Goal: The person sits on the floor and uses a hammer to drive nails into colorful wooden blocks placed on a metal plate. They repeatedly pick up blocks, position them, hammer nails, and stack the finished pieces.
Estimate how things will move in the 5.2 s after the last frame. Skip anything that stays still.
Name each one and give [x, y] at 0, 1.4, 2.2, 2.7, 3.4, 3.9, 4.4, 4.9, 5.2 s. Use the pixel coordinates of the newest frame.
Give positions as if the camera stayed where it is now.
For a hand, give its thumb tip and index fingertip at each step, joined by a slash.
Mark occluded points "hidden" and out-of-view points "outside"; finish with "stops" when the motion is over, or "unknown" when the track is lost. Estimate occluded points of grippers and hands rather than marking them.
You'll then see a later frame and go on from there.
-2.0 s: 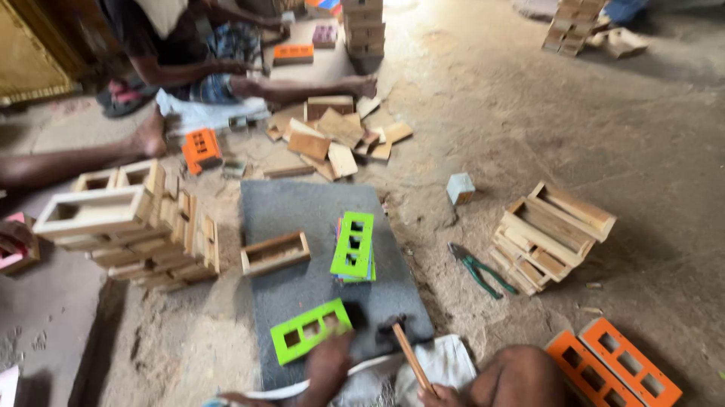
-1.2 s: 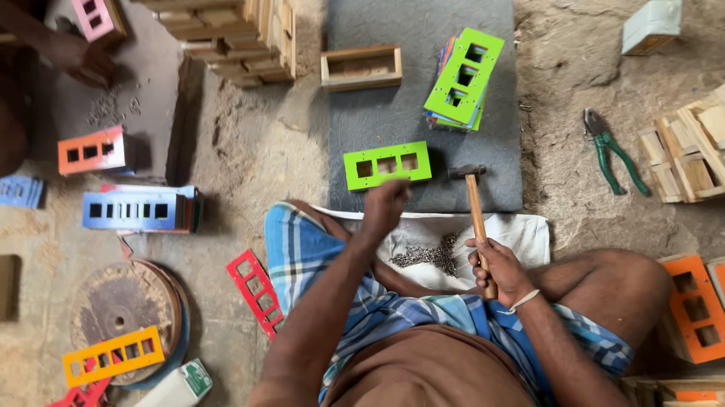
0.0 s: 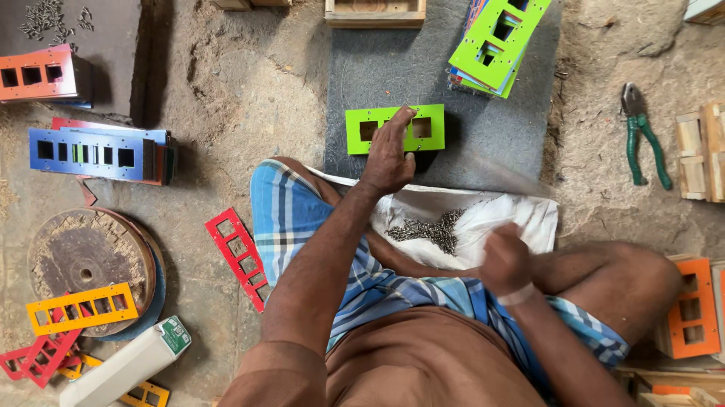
hammer with wooden handle: [504, 198] [481, 194] [422, 180] [411, 183] [497, 218] stops
wooden box with green faceplate: [394, 129] [399, 126] [402, 126] [404, 126] [595, 247] outside [691, 342] stops
open wooden box frame: outside outside outside outside outside outside [562, 161] [410, 152] [390, 153]
green three-hole faceplate: [503, 29] [503, 29] [503, 29] [503, 29] [503, 29] [503, 29] [503, 29] [506, 25] [449, 135]
left hand: [405, 157]/[410, 112] [365, 143]/[363, 127] [381, 148]/[376, 117] [363, 139]/[338, 110] [482, 320]/[527, 331] [403, 257]/[418, 224] [383, 210]/[377, 179] [355, 157]/[345, 135] [352, 151]/[346, 141]
right hand: [477, 238]/[488, 238] [481, 239]/[483, 254] [444, 214]/[460, 215] [442, 221]/[451, 215] [612, 271]/[583, 253] outside [571, 191]/[581, 176] [487, 92]/[496, 70] [406, 149]/[423, 137]

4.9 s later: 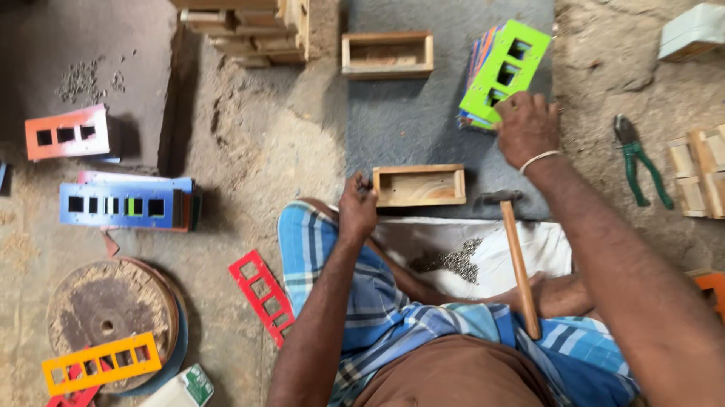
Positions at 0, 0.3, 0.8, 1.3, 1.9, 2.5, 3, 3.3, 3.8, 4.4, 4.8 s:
hammer with wooden handle: [517, 258] [517, 258] [517, 258] [517, 258] [517, 258] [510, 250] [509, 251] [503, 226] [656, 330] [526, 241] [512, 250]
open wooden box frame: [419, 185] [402, 188] [415, 188] [408, 175] [406, 171] [406, 171] [409, 171] [409, 173] [410, 173] [420, 170] [429, 178]
green three-hole faceplate: [506, 72] [465, 171] [416, 185] [408, 171] [407, 167] [407, 167] [409, 169] [409, 171] [410, 171] [420, 168] [430, 175]
left hand: [371, 194]/[360, 174] [368, 188]/[361, 179] [388, 211]/[378, 187] [376, 193]/[370, 180] [397, 206]/[383, 185] [440, 248]/[448, 238] [435, 194]/[436, 175] [437, 197]/[434, 173] [423, 199]/[423, 157] [376, 186]/[390, 148] [403, 200]/[418, 168]
right hand: [492, 129]/[499, 110] [422, 185]/[438, 173] [455, 211]/[458, 197] [450, 198]/[451, 192] [479, 236]/[499, 207] [492, 270]/[491, 269] [503, 271]/[488, 270] [500, 268]/[507, 267] [534, 273]/[533, 279] [516, 283]/[510, 291] [489, 273]/[489, 283]

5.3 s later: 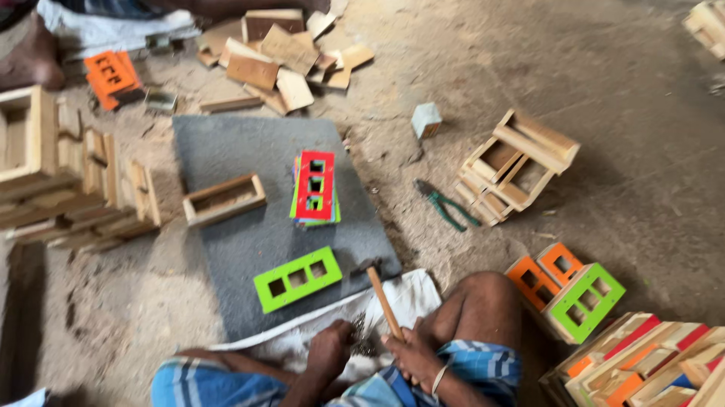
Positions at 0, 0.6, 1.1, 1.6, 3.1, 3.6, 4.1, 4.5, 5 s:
hammer with wooden handle: [385, 308] [362, 308] [332, 309] [388, 243] [365, 299] [359, 288] [377, 305] stops
open wooden box frame: [298, 283] [308, 276] [313, 275] [311, 275] [297, 274] [291, 278] [282, 282] stops
green three-hole faceplate: [298, 279] [307, 275] [312, 274] [311, 274] [295, 271] [290, 275] [281, 280] stops
left hand: [350, 342]/[350, 338] [277, 307]/[266, 287] [297, 304]/[282, 285] [282, 301]/[260, 285] [267, 289]/[262, 274] [273, 313]/[261, 273] [339, 334]/[344, 316] [355, 348]/[363, 339] [337, 323]/[338, 319]
right hand: [384, 338]/[391, 345] [394, 342]/[392, 350] [376, 342]/[383, 333] [387, 339]/[389, 324] [391, 328]/[390, 338] [379, 312]/[379, 324] [394, 328]/[392, 334] [392, 325]/[399, 337] [384, 325]/[391, 336]

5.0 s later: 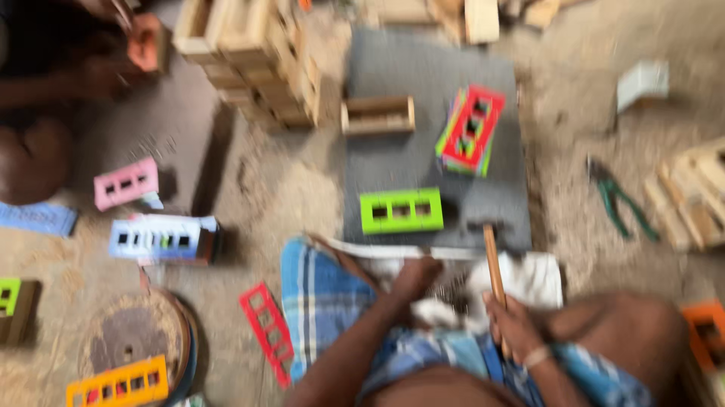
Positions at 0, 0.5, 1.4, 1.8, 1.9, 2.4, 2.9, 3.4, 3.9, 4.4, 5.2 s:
hammer with wooden handle: [495, 269] [496, 274] [473, 262] [466, 252] [501, 218] [534, 258] [510, 278] [509, 276] [516, 272] [502, 271] [572, 228]
open wooden box frame: [401, 214] [400, 216] [402, 217] [402, 217] [402, 217] [402, 216] [426, 217] stops
green three-hole faceplate: [401, 210] [400, 214] [402, 215] [402, 216] [402, 216] [402, 214] [426, 215] stops
left hand: [438, 273]/[440, 269] [421, 230]/[417, 210] [427, 238]/[421, 209] [413, 236]/[410, 200] [413, 237]/[412, 200] [402, 239]/[402, 197] [423, 257]/[436, 231] [448, 296]/[455, 288] [447, 288]/[457, 279] [401, 233]/[398, 217] [398, 230]/[384, 207]
right hand: [486, 295]/[489, 309] [488, 301]/[490, 311] [488, 305]/[498, 309] [487, 290]/[496, 289] [507, 285]/[512, 279] [520, 305]/[528, 305] [503, 315]/[502, 323] [502, 315]/[503, 321] [514, 302]/[507, 306] [506, 312]/[495, 316] [530, 309]/[533, 300]

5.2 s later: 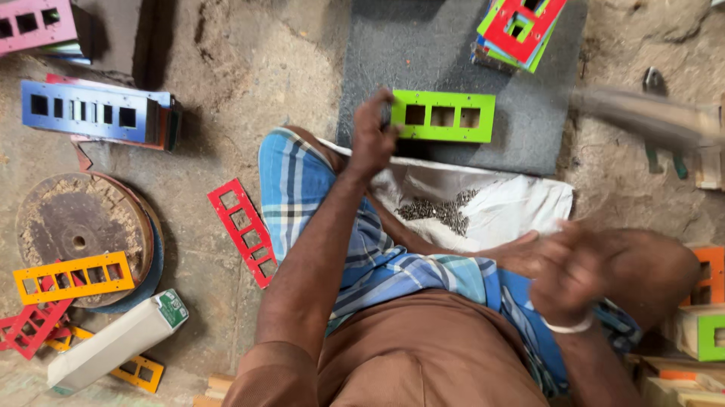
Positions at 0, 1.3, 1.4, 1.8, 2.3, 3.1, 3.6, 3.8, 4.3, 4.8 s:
hammer with wooden handle: [629, 153] [530, 197] stops
open wooden box frame: [442, 118] outside outside [722, 286] stops
green three-hole faceplate: [442, 115] outside outside outside stops
small pale plastic container: outside outside outside outside outside outside outside outside outside [591, 112]
pale plastic container lid: hidden hidden hidden hidden hidden outside outside outside outside [637, 95]
left hand: [401, 130]/[389, 98] [444, 244]/[457, 211] [413, 220]/[416, 200] [425, 206]/[429, 202] [433, 206]/[433, 203] [412, 185]/[407, 183] [396, 186]/[393, 174] [400, 176]/[396, 161] [446, 105]/[427, 78] [450, 105]/[426, 78]
right hand: [548, 238]/[552, 228] outside outside [457, 203]/[463, 193] [466, 220]/[481, 204] [426, 211]/[417, 203] [427, 225]/[420, 213] [430, 199]/[431, 188] outside [636, 108]/[649, 99]

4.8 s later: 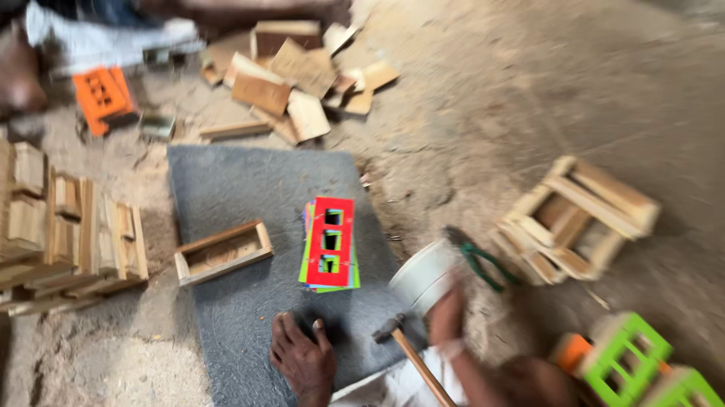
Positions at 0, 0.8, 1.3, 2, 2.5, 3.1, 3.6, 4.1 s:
small pale plastic container: [424, 280] [371, 385] outside outside outside outside outside [303, 403]
pale plastic container lid: [439, 262] [443, 378] outside [345, 332] stops
left hand: [319, 324]/[286, 315] outside outside outside/[287, 384] [276, 403]/[304, 387] [321, 385]/[338, 380] [304, 391]/[330, 387] [262, 394]/[287, 382]
right hand: [446, 271]/[452, 254] outside outside outside outside [359, 384]/[358, 396] [388, 388]/[375, 380] outside/[405, 393]

